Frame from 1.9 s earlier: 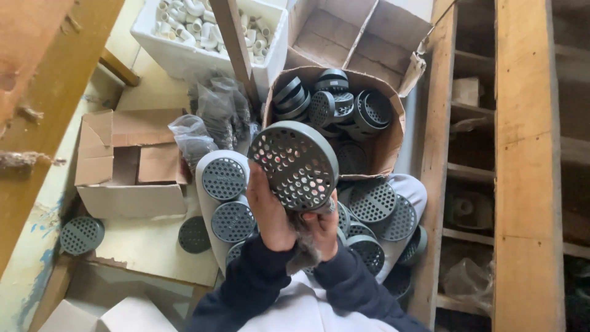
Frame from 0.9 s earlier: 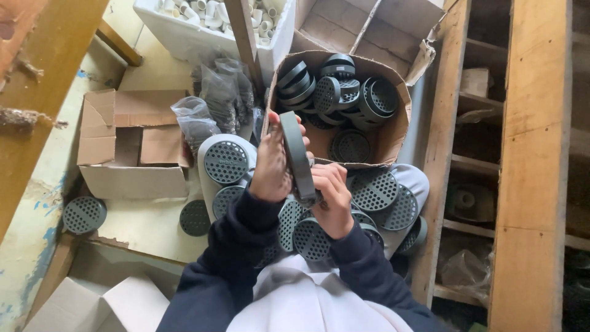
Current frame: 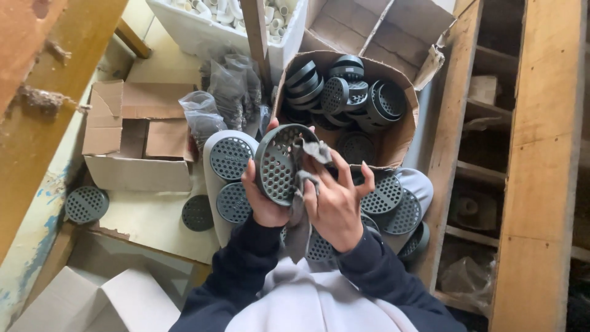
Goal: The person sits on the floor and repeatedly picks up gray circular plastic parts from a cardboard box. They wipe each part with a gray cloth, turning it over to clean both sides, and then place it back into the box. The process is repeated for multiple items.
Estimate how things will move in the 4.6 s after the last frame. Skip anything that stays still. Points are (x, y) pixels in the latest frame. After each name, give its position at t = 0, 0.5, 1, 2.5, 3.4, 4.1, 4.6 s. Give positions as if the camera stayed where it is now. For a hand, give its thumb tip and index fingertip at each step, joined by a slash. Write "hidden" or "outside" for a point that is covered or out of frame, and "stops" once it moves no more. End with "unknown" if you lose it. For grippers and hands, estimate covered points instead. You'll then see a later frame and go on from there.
gray wiping cloth: (305, 189) (305, 189) (302, 188) (319, 164) (330, 172) (338, 158) (315, 170)
large gray perforated disc: (284, 164) (287, 167) (287, 165) (302, 155) (326, 155) (320, 162) (311, 149)
left hand: (249, 160)/(269, 120) (250, 171)/(272, 122) (251, 167)/(272, 121) (281, 180)/(300, 163) (295, 153)/(311, 181) (288, 159)/(314, 157) (283, 148)/(311, 147)
right hand: (308, 181)/(301, 160) (310, 197)/(297, 173) (307, 200)/(295, 173) (311, 183)/(311, 149) (318, 190)/(313, 174) (323, 171)/(330, 147) (308, 182)/(308, 155)

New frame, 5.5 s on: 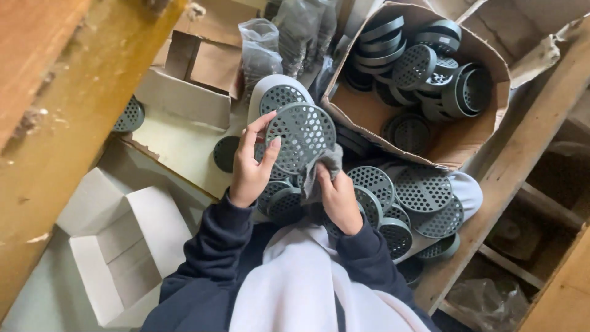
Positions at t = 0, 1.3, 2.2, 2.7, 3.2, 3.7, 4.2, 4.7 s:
gray wiping cloth: (324, 168) (457, 123) (460, 120) (554, 107) (438, 161) (461, 165) (417, 213) (422, 194)
large gray perforated disc: (301, 138) (282, 152) stops
small gray perforated disc: hidden hidden hidden (496, 98) (426, 153) (411, 174) (404, 193) (406, 184)
left hand: (277, 137)/(272, 112) (400, 127)/(396, 126) (414, 131)/(410, 127) (471, 103)/(484, 88) (418, 154)/(460, 142) (408, 167)/(427, 164) (400, 180)/(403, 177) (429, 202)/(439, 172)
right hand: (321, 166)/(319, 173) (451, 123)/(465, 128) (456, 118)/(465, 126) (523, 120)/outside (455, 155)/(450, 134) (437, 176)/(434, 157) (422, 187)/(408, 186) (419, 192)/(417, 166)

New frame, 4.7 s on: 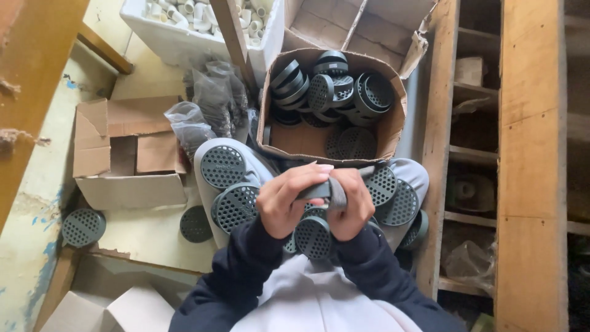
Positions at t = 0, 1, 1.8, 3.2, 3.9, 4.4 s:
gray wiping cloth: (337, 193) (295, 187) (304, 177) (292, 207) (294, 200) (332, 187)
small gray perforated disc: (315, 190) (291, 168) (299, 187) (285, 172) (279, 180) (305, 179)
left hand: (327, 197)/(328, 171) (281, 179)/(290, 138) (290, 178)/(317, 158) (261, 156)/(282, 129) (256, 190)/(271, 145) (289, 178)/(285, 152)
right hand: (329, 192)/(328, 173) (301, 211)/(291, 166) (309, 180)/(299, 147) (302, 206)/(290, 200) (293, 219)/(291, 196) (342, 188)/(333, 178)

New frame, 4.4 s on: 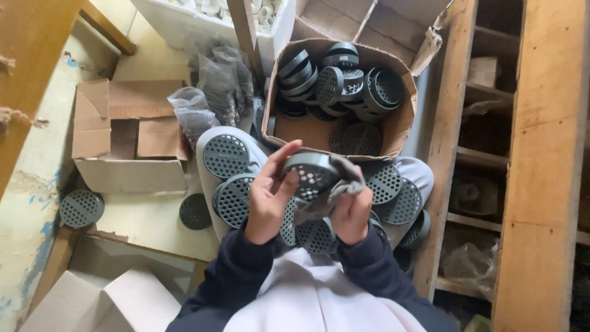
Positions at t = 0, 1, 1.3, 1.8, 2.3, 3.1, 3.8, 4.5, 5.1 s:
gray wiping cloth: (337, 187) (309, 169) (286, 182) (279, 196) (291, 205) (305, 146) (318, 136) (298, 197) (309, 202)
small gray perforated disc: (310, 177) (293, 159) (283, 158) (244, 192) (245, 210) stops
small gray perforated disc: (271, 125) (271, 125) (271, 125) hidden hidden hidden (285, 108) (292, 199) (295, 217)
left hand: (296, 176)/(293, 149) (270, 172)/(284, 161) (253, 176)/(265, 166) (216, 195)/(221, 174) (216, 205)/(207, 185) (273, 122)/(280, 108) (273, 104)/(266, 82) (291, 156)/(313, 169) (299, 158)/(306, 180)
right hand: (348, 189)/(339, 177) (311, 190)/(307, 164) (289, 213)/(278, 191) (273, 196)/(271, 184) (291, 188)/(291, 188) (284, 126)/(285, 129) (300, 113)/(298, 114) (319, 192)/(299, 184) (313, 185)/(303, 178)

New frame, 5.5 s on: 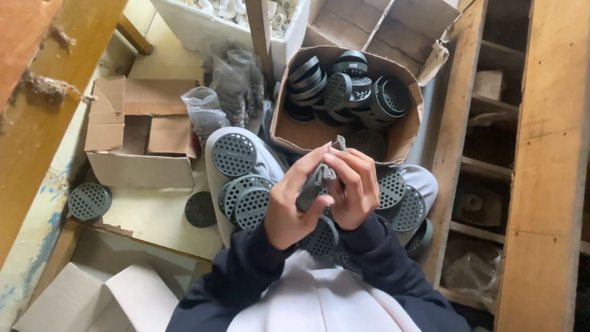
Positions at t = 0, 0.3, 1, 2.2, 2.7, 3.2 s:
gray wiping cloth: (325, 169) (331, 158) (344, 145) (307, 139) (338, 178) (322, 186)
small gray perforated disc: (312, 189) (315, 182) (323, 168) (302, 169) (313, 159) (299, 161)
left hand: (327, 207)/(327, 151) (318, 206)/(318, 164) (302, 166)/(318, 167) (276, 162)/(285, 121) (284, 167)/(299, 150) (265, 157)/(287, 119)
right hand: (336, 163)/(328, 154) (324, 168)/(320, 161) (327, 156)/(333, 144) (324, 155)/(314, 143) (323, 182)/(305, 154) (311, 196)/(298, 191)

